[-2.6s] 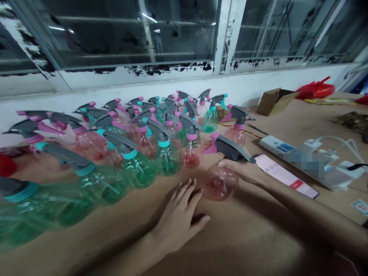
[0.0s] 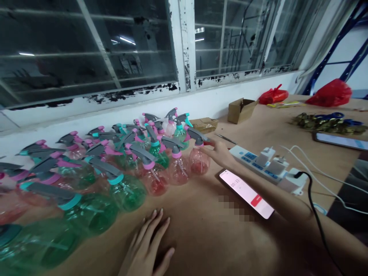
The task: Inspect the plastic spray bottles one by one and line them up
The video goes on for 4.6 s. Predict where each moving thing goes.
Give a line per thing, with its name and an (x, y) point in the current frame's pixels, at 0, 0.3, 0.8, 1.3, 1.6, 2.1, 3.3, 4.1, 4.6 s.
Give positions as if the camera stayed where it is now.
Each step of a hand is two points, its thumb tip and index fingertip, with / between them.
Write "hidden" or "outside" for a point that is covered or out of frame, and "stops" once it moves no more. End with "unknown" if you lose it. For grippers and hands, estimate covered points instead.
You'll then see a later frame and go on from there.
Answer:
pink spray bottle with grey trigger head: (199, 156) (207, 163) (168, 250) outside outside (121, 264) (128, 253) (130, 251) (140, 244)
left hand: (169, 248)/(169, 219) (166, 241)/(168, 216) (167, 266)/(161, 222) outside/(145, 252) outside/(149, 237) outside/(144, 232) (149, 273)/(147, 236) stops
right hand: (197, 147)/(198, 143) (207, 155)/(206, 151) (163, 264)/(164, 239) outside outside/(92, 271) (114, 244)/(125, 231) (119, 238)/(115, 242) (123, 232)/(121, 217) (135, 227)/(133, 227)

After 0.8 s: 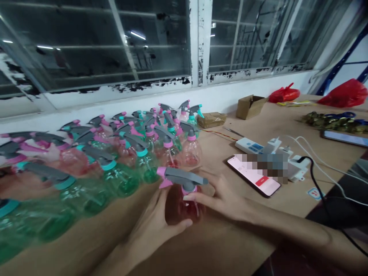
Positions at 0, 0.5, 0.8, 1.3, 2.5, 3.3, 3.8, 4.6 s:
pink spray bottle with grey trigger head: (187, 199) (160, 224) (158, 215) (156, 199) (160, 194) (160, 194) (165, 194) (162, 192)
left hand: (183, 216)/(178, 186) (171, 256)/(166, 205) (173, 245)/(169, 195) (168, 233)/(161, 197) (166, 226)/(163, 201) stops
right hand: (187, 200)/(185, 188) (143, 235)/(138, 204) (144, 213)/(136, 200) (148, 188)/(154, 183) (151, 185)/(146, 191) (153, 183)/(149, 175) (160, 183)/(157, 185) (156, 182)/(155, 176)

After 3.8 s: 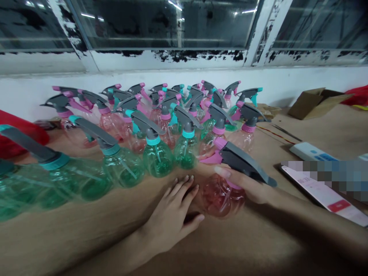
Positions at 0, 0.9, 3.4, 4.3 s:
right hand: (216, 171)/(207, 172) (215, 168)/(209, 160) unknown

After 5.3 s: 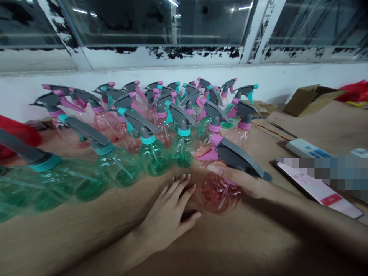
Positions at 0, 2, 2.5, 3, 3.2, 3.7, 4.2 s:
right hand: (212, 169)/(203, 167) (212, 169)/(199, 157) (211, 169)/(199, 162) (211, 169)/(200, 166) (214, 170)/(204, 168) (211, 168)/(199, 160) (212, 168)/(201, 164)

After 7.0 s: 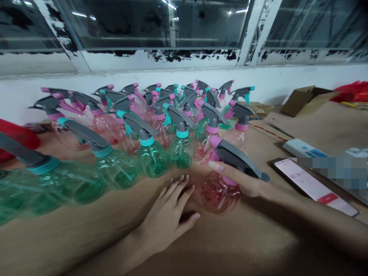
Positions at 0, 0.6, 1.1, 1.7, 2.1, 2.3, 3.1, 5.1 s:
pink spray bottle with grey trigger head: (223, 183) (224, 185) (223, 185) (253, 181) (264, 144) (268, 132) (259, 134) hidden
left hand: (198, 215)/(194, 189) (196, 214)/(194, 188) (196, 211)/(193, 187) (197, 207)/(194, 186) (214, 210)/(212, 191) (218, 208)/(215, 190) (216, 209)/(215, 189) outside
right hand: (210, 167)/(201, 163) (210, 172)/(201, 172) (210, 183)/(208, 177) (251, 178)/(244, 167) unknown

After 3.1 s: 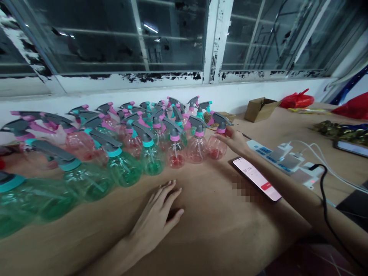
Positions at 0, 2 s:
left hand: (181, 209)/(181, 192) outside
right hand: (215, 135)/(217, 132) outside

